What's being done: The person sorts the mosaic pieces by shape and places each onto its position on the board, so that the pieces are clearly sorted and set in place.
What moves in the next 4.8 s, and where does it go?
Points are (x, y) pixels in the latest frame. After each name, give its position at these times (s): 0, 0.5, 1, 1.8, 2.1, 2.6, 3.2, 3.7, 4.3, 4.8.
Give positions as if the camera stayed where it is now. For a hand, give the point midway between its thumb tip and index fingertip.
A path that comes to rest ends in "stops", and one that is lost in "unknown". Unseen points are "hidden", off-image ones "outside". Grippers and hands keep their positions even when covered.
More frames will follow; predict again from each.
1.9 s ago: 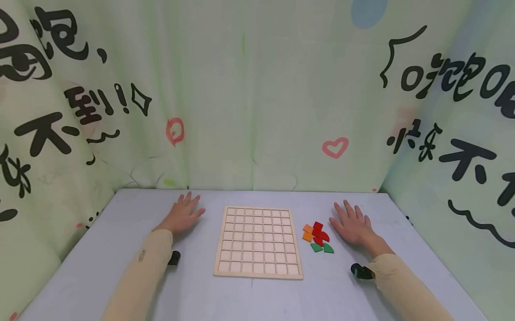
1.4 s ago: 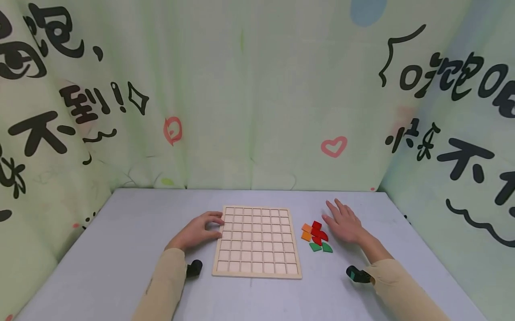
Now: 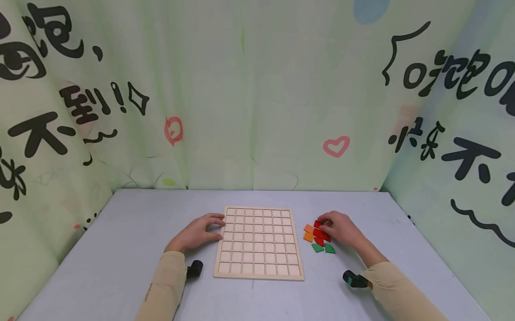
red square tile: (319, 224) (319, 222) (314, 215) (268, 220) (256, 225) (250, 227) stops
right hand: (324, 224) (323, 222) (318, 214) (273, 218) (261, 223) (256, 224) stops

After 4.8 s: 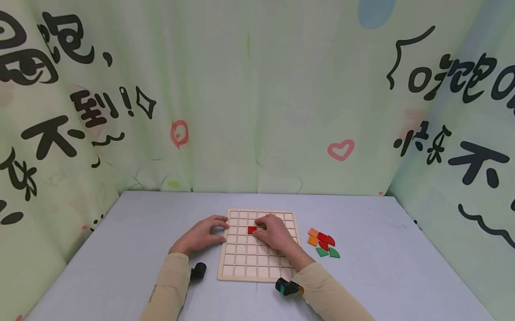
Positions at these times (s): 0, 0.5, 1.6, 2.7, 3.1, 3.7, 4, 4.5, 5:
right hand: (260, 225) (257, 227) (280, 224) (331, 234) (328, 235) (319, 239) (318, 241) stops

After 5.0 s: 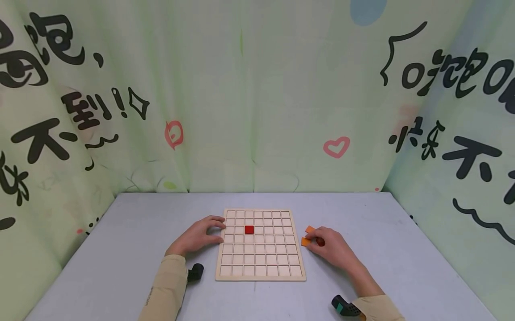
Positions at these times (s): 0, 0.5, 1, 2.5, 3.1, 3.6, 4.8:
orange square tile: (306, 242) (305, 241) (304, 236) (276, 224) (262, 228) stops
right hand: (312, 240) (312, 240) (310, 234) (283, 221) (270, 225) (267, 227) (266, 227)

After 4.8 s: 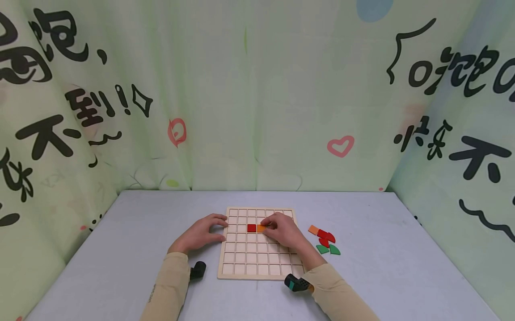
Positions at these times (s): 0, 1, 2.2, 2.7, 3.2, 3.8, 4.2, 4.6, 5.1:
right hand: (269, 226) (269, 225) (269, 226) (273, 224) (298, 219) (326, 224) (327, 229) (322, 229) (317, 228)

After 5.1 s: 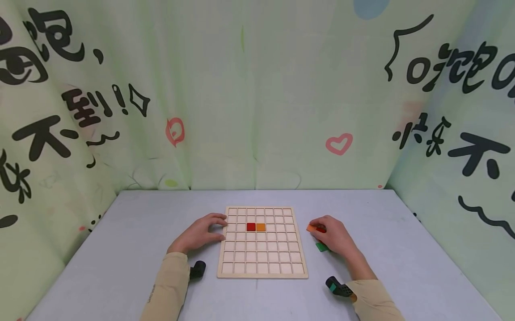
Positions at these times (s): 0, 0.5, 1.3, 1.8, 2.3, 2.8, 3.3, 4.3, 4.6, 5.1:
light orange square tile: (311, 228) (311, 228) (309, 224) (306, 222) (301, 222) (290, 222) (281, 223) (271, 227) stops
right hand: (317, 227) (317, 226) (315, 222) (311, 221) (306, 220) (296, 220) (285, 221) (278, 224) stops

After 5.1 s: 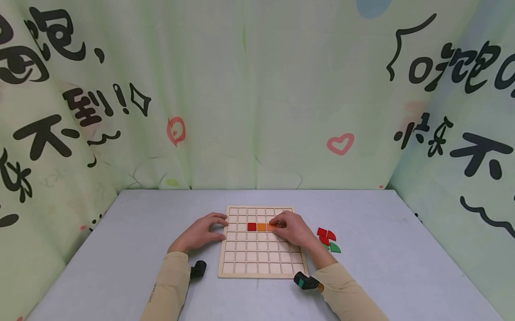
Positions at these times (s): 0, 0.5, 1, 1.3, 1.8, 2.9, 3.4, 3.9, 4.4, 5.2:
right hand: (277, 225) (278, 225) (278, 225) (278, 224) (283, 221) (333, 230) (340, 234) (339, 234) (335, 231) (326, 229)

